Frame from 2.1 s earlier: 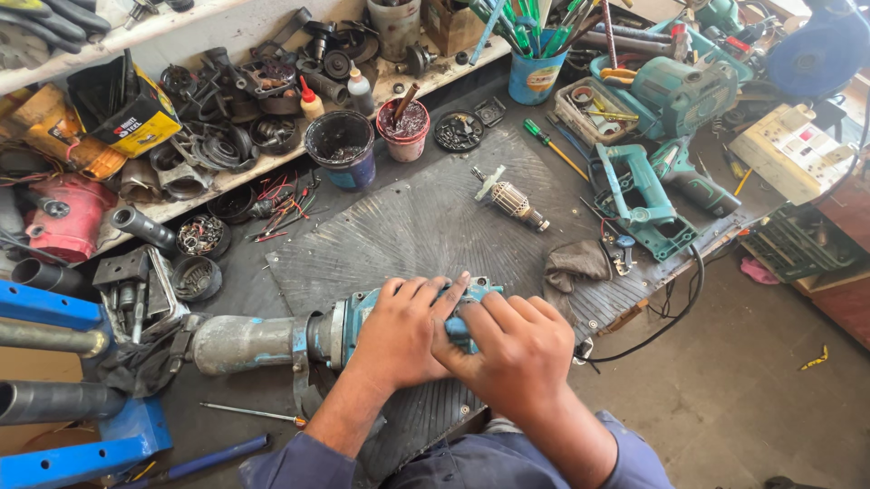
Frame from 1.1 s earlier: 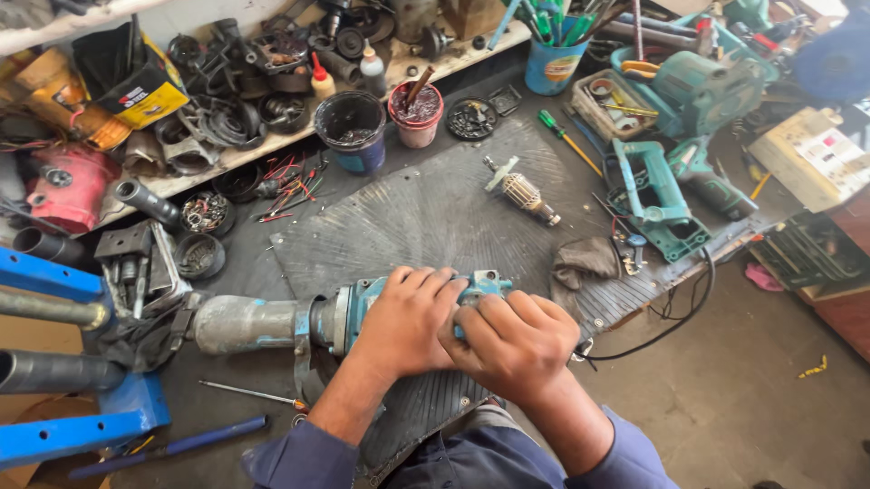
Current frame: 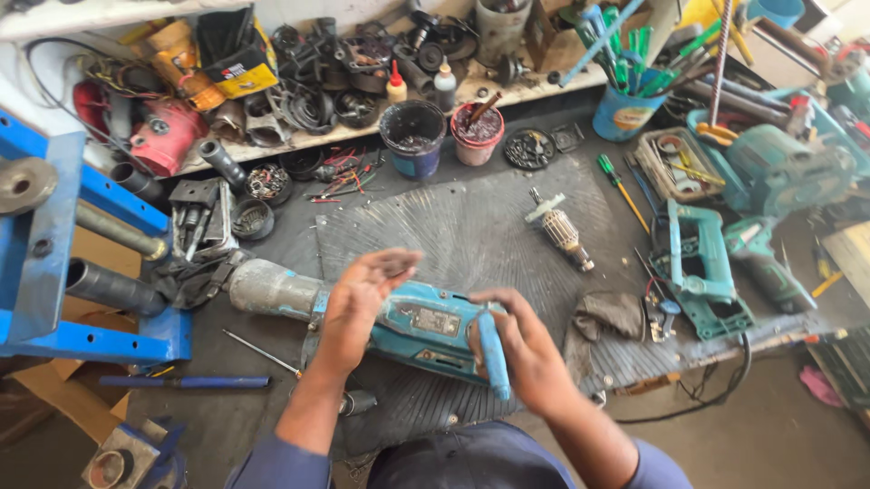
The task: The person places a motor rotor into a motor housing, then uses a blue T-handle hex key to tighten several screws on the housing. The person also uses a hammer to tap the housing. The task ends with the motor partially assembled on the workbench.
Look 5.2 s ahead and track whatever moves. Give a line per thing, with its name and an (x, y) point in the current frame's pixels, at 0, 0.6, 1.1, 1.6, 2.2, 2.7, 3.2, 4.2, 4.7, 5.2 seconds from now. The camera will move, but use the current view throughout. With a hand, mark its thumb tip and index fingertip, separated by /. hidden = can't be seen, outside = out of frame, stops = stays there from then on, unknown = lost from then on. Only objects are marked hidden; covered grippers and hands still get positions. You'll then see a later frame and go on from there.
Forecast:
blue T-handle hex key: (493, 355) (506, 361) (505, 350) (517, 357) (490, 355) stops
blue and grey demolition hammer motor housing: (381, 318) (399, 315) (396, 324) (394, 315) (402, 313) (403, 316) (428, 318) (400, 314) stops
left hand: (355, 292)/(404, 254) (244, 334)/(311, 319) (305, 336)/(287, 331) (534, 372)/(506, 348) (409, 327)/(419, 334) (303, 343)/(352, 320) (415, 273)/(375, 234) (512, 361)/(491, 359) (503, 373)/(507, 365) (507, 368)/(515, 355)
right hand: (501, 313)/(475, 301) (485, 405)/(507, 310) (495, 312)/(505, 380) (510, 372)/(497, 353) (494, 372)/(495, 369) (492, 375)/(493, 368) (496, 375)/(500, 369) (489, 378)/(507, 360) (499, 368)/(504, 365) (499, 376)/(489, 367)

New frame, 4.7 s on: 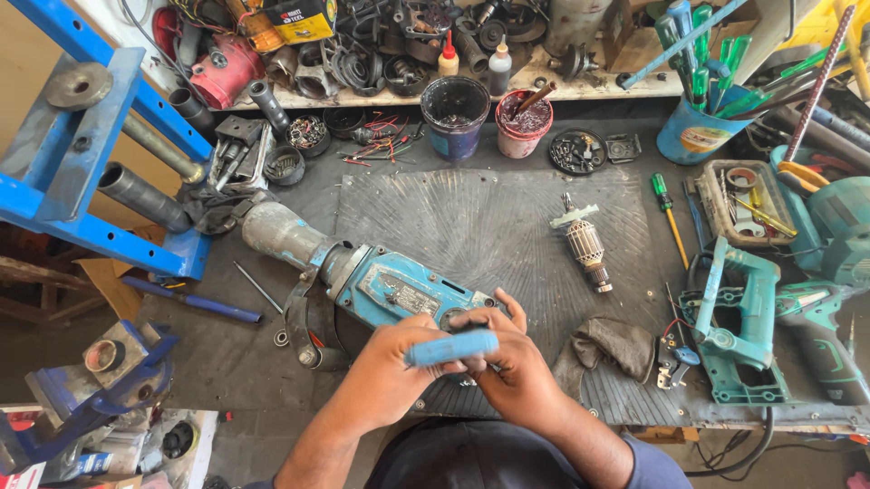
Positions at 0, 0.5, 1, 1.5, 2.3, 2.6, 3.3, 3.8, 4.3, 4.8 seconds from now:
blue T-handle hex key: (451, 349) (453, 349) (451, 346) (449, 345) (447, 359) (432, 343) (434, 351) (352, 299) (385, 241) (407, 234)
left hand: (459, 369)/(467, 362) (458, 362)/(472, 352) (466, 371)/(464, 352) (457, 366)/(465, 356) (461, 368)/(470, 358) (453, 374)/(463, 344) (453, 365)/(458, 349) (388, 308)/(389, 301) (413, 253)/(410, 248) (415, 252)/(416, 244)
right hand: (461, 363)/(465, 361) (459, 371)/(449, 359) (461, 370)/(450, 354) (462, 372)/(458, 369) (464, 368)/(454, 356) (479, 360)/(472, 330) (510, 342)/(509, 320) (518, 334)/(516, 318) (498, 319)/(504, 319) (495, 316)/(501, 317)

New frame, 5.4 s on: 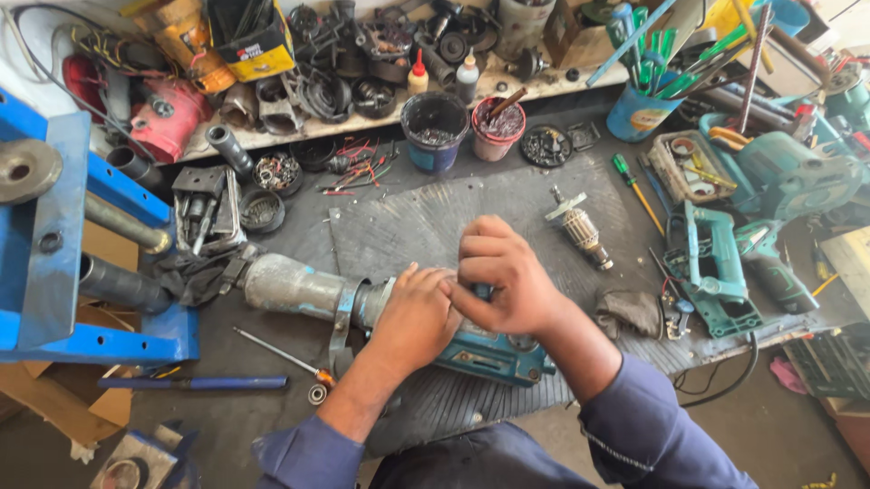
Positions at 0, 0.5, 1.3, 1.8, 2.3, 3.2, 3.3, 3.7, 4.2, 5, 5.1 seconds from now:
blue T-handle hex key: (481, 289) (485, 279) (490, 275) (495, 276) (496, 273) (480, 266) (496, 256) (481, 266) (477, 264) (495, 270) (493, 265)
blue and grey demolition hammer motor housing: (387, 312) (391, 316) (395, 311) (396, 309) (404, 305) (413, 315) (415, 318) (402, 323) (415, 315) stops
left hand: (457, 304)/(455, 278) (453, 313)/(451, 302) (471, 309)/(454, 274) (472, 308)/(464, 288) (475, 307)/(465, 290) (475, 314)/(469, 287) (475, 312)/(468, 286) (463, 301)/(456, 263) (468, 278)/(476, 234) (501, 304)/(489, 282) (489, 276)/(494, 255)
right hand: (440, 292)/(473, 287) (461, 286)/(487, 282) (457, 280)/(483, 277) (475, 290)/(496, 280) (481, 288)/(506, 275) (504, 208)/(457, 223) (477, 195)/(449, 237) (517, 290)/(491, 241) (484, 249)/(474, 243) (513, 256)/(477, 274) (498, 245)/(471, 277)

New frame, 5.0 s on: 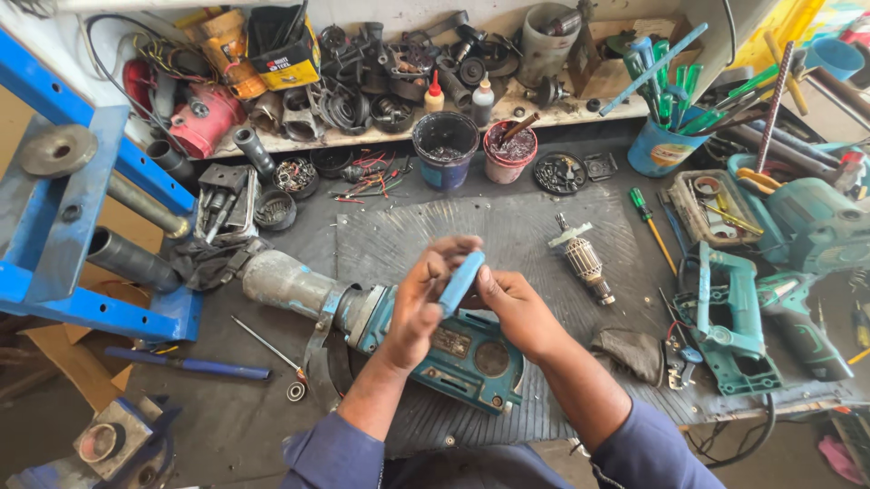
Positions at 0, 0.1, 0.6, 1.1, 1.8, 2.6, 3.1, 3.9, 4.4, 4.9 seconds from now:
blue T-handle hex key: (461, 283) (462, 278) (459, 282) (460, 279) (461, 275) (456, 274) (461, 279) (458, 278) (460, 271) (462, 264)
left hand: (444, 312)/(445, 291) (438, 283)/(456, 266) (426, 294)/(430, 289) (459, 272)/(457, 252) (470, 315)/(450, 310) (464, 289)/(445, 283) (458, 299)/(474, 281) (452, 285)/(473, 259) (473, 267)/(484, 247) (435, 231)/(448, 243)
right hand: (487, 273)/(455, 289) (478, 261)/(451, 291) (476, 271)/(464, 290) (455, 309)/(462, 290) (460, 302)/(456, 287) (458, 305)/(468, 292) (459, 305)/(462, 290) (460, 308)/(465, 293) (461, 312)/(464, 295) (468, 306)/(467, 300)

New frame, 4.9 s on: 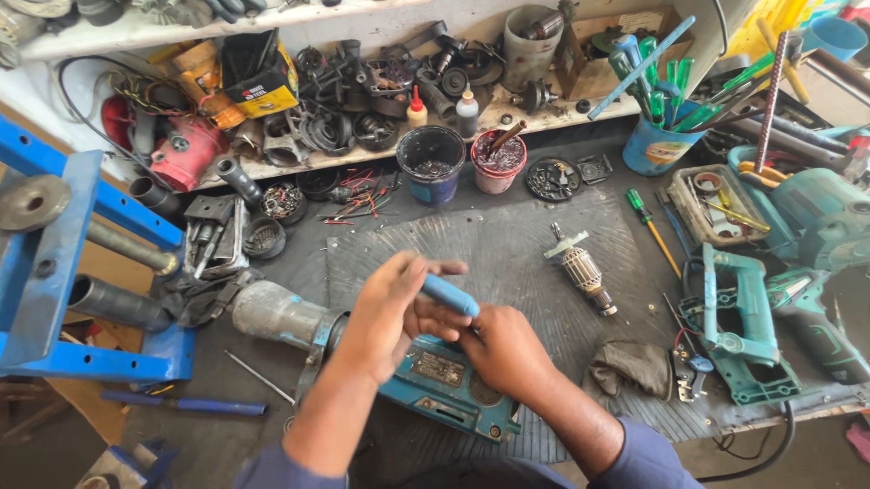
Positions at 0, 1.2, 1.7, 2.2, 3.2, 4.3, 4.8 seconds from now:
blue T-handle hex key: (447, 295) (443, 312) (443, 328) (454, 305) (434, 311) (441, 304) (441, 295)
left hand: (413, 267)/(430, 276) (458, 326)/(440, 317) (427, 339)/(434, 307) (438, 263)/(447, 281) (452, 337)/(449, 329) (444, 335)/(441, 329) (442, 335)/(450, 325)
right hand: (459, 336)/(458, 329) (448, 340)/(450, 319) (449, 341)/(448, 325) (454, 333)/(459, 317) (443, 338)/(435, 303) (438, 340)/(439, 313) (438, 322)/(441, 312)

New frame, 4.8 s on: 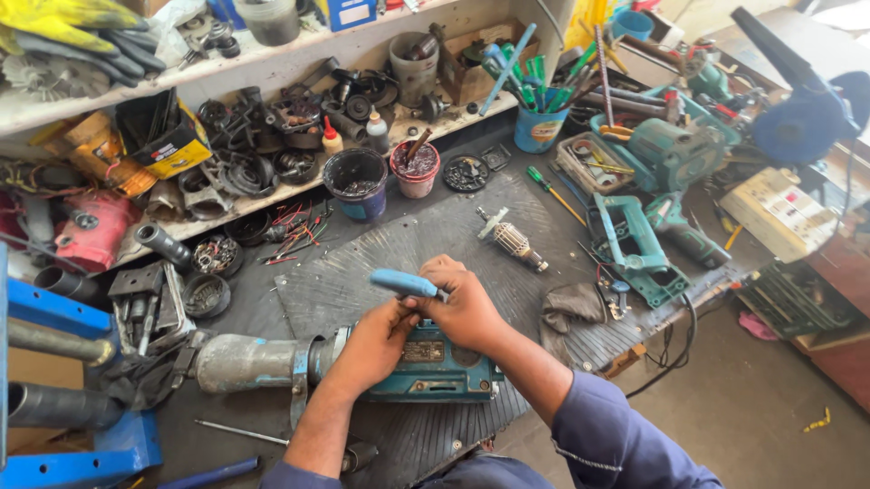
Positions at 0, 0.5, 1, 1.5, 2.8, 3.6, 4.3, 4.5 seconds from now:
blue T-handle hex key: (406, 284) (396, 302) (400, 288) (396, 297) (399, 296) (479, 243) (370, 293) (352, 299)
left hand: (416, 319)/(421, 309) (412, 319)/(408, 300) (419, 319)/(420, 310) (418, 319)/(419, 308) (422, 319)/(415, 297) (434, 317)/(426, 309) (405, 316)/(407, 290) (375, 299)/(395, 285)
right hand: (411, 306)/(411, 297) (410, 316)/(409, 291) (416, 304)/(413, 295) (415, 309)/(412, 302) (412, 314)/(414, 299) (472, 272)/(456, 263) (418, 312)/(395, 289) (414, 335)/(403, 307)

